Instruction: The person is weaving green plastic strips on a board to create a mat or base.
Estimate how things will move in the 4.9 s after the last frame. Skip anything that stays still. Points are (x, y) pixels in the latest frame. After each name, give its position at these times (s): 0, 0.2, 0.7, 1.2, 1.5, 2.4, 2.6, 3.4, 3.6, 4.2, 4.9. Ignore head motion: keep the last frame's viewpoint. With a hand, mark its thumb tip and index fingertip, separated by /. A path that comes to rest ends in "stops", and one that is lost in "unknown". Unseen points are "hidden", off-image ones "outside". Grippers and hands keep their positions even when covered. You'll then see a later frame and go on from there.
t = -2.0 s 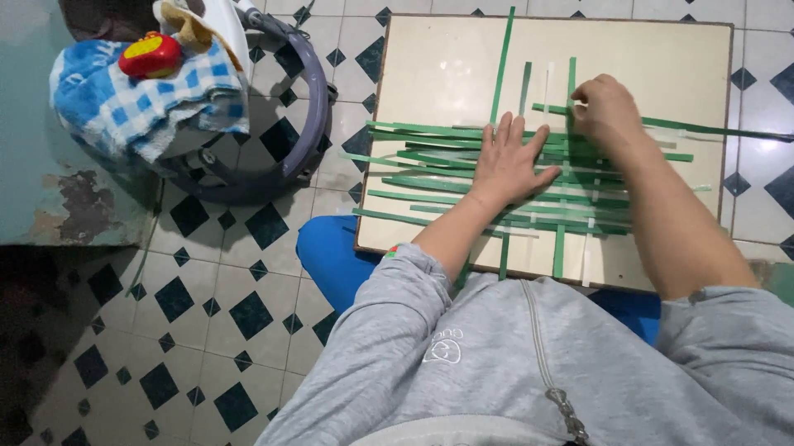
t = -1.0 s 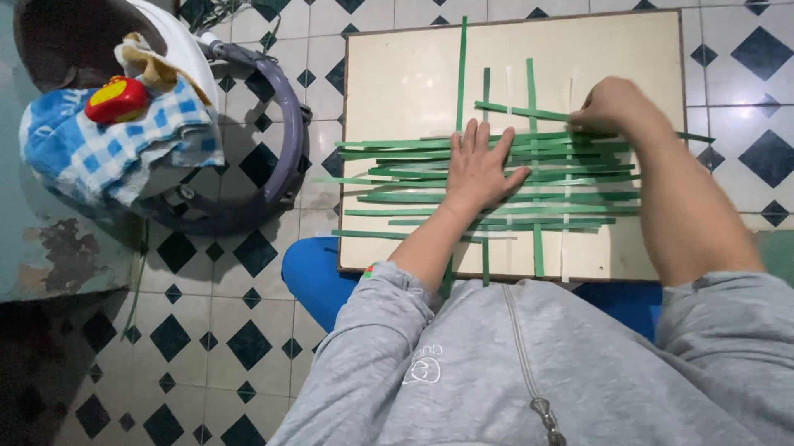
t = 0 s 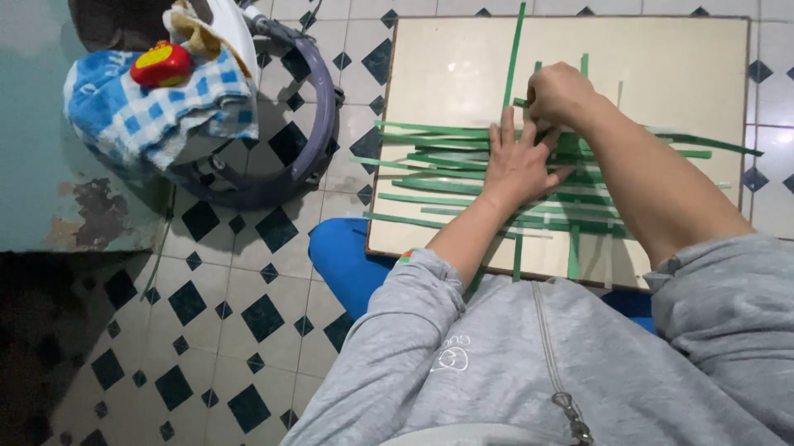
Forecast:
green plastic strip: (639, 128) (621, 122) (626, 112) (612, 115) (598, 111) (578, 123) stops
left hand: (572, 166)/(559, 123) (572, 165)/(560, 121) (572, 167)/(556, 131) (575, 168)/(561, 125) (576, 169)/(561, 127) (577, 166)/(561, 121) (574, 168)/(559, 127) (560, 151)/(541, 111) (494, 144)/(484, 114) (420, 198)/(412, 178) (485, 193)/(482, 176)
right hand: (537, 115)/(533, 109) (525, 111)/(518, 111) (543, 112)/(539, 114) (701, 122)/(694, 114) (694, 113)/(691, 115) (616, 119)/(605, 112) (576, 141)/(578, 120) (598, 163)/(592, 146) (515, 232)/(511, 221) (445, 215)/(449, 218) (562, 165)/(554, 147)

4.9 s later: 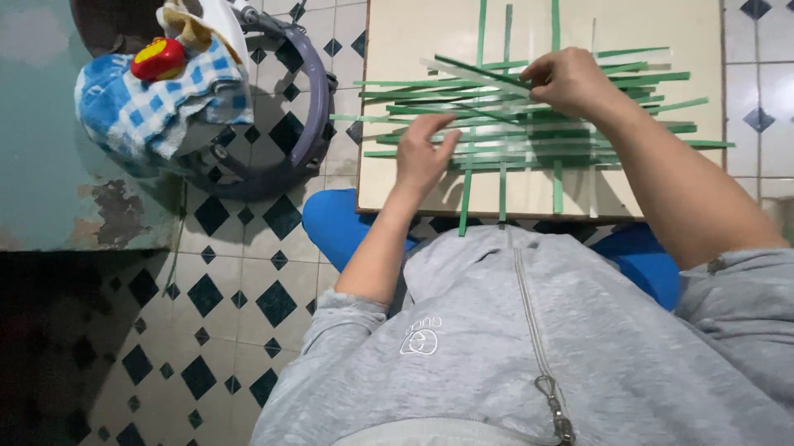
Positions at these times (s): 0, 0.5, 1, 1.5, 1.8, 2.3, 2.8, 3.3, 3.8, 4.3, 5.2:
translucent white plastic strip: (509, 87) (503, 109) (495, 110) (726, 9) (735, 30) (706, 3) (678, 44) (684, 50) (695, 38) (665, 41) (629, 48)
green plastic strip: (519, 84) (507, 108) (496, 131) stops
left hand: (456, 131)/(454, 116) (454, 110)/(453, 99) (411, 103)/(407, 92) (546, 99)/(533, 60) (568, 97)/(545, 55) (569, 95)/(544, 54) (568, 99)/(548, 57) (567, 99)/(547, 57) (565, 95)/(545, 55) (560, 97)/(539, 62) (554, 98)/(539, 63)
right hand: (529, 96)/(522, 80) (513, 123)/(494, 104) (498, 113)/(495, 111) (723, 11)/(730, 7) (745, 30)/(749, 32) (728, 5)/(715, 9) (637, 43)/(642, 42) (658, 46)/(651, 54) (571, 39)/(565, 27) (533, 51)/(528, 34) (513, 44)/(506, 25)

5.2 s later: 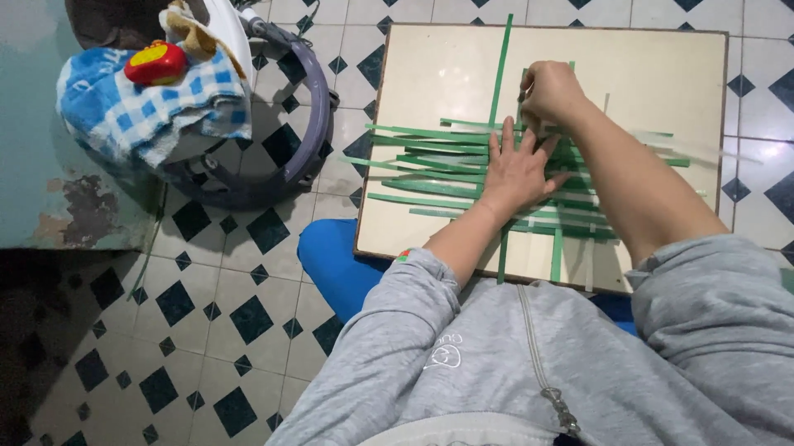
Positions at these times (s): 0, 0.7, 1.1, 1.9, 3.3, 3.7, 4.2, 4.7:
translucent white plastic strip: (641, 136) (646, 134) (659, 136) (612, 127) (566, 138) (564, 131) (559, 136) (559, 136)
green plastic strip: hidden hidden hidden hidden (510, 199) (510, 199) (500, 198) (498, 187)
left hand: (567, 173)/(554, 135) (559, 175)/(548, 153) (557, 177)/(543, 157) (551, 162)/(527, 129) (558, 166)/(524, 121) (533, 172)/(506, 123) (495, 129)/(495, 111) (502, 125)/(502, 105)
right hand: (530, 112)/(525, 92) (534, 114)/(536, 115) (530, 116)/(530, 123) (504, 115)/(497, 97) (584, 135)/(580, 115) (585, 162)/(587, 128) (496, 202)/(489, 200) (497, 218)/(501, 215)

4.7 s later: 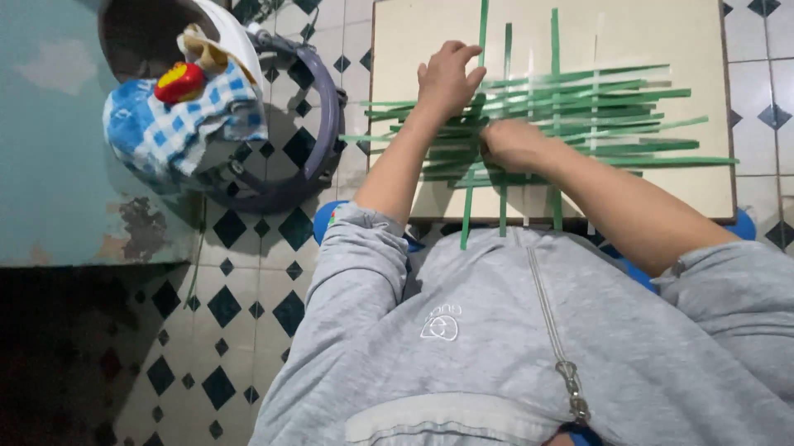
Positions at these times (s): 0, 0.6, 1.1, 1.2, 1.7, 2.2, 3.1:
green plastic strip: (486, 134) (754, 39) (691, 26) (676, 36) (640, 52) (610, 58) (566, 62)
left hand: (481, 72)/(479, 53) (546, 109)/(541, 83) (561, 112)/(549, 75) (560, 111)/(548, 75) (558, 112)/(538, 75) (556, 112)/(534, 76) (552, 114)/(532, 84)
right hand: (488, 162)/(492, 160) (715, 42)/(706, 42) (661, 34)/(639, 43) (628, 49)/(621, 56) (555, 63)/(555, 52) (525, 62)/(517, 43) (499, 59)/(501, 61)

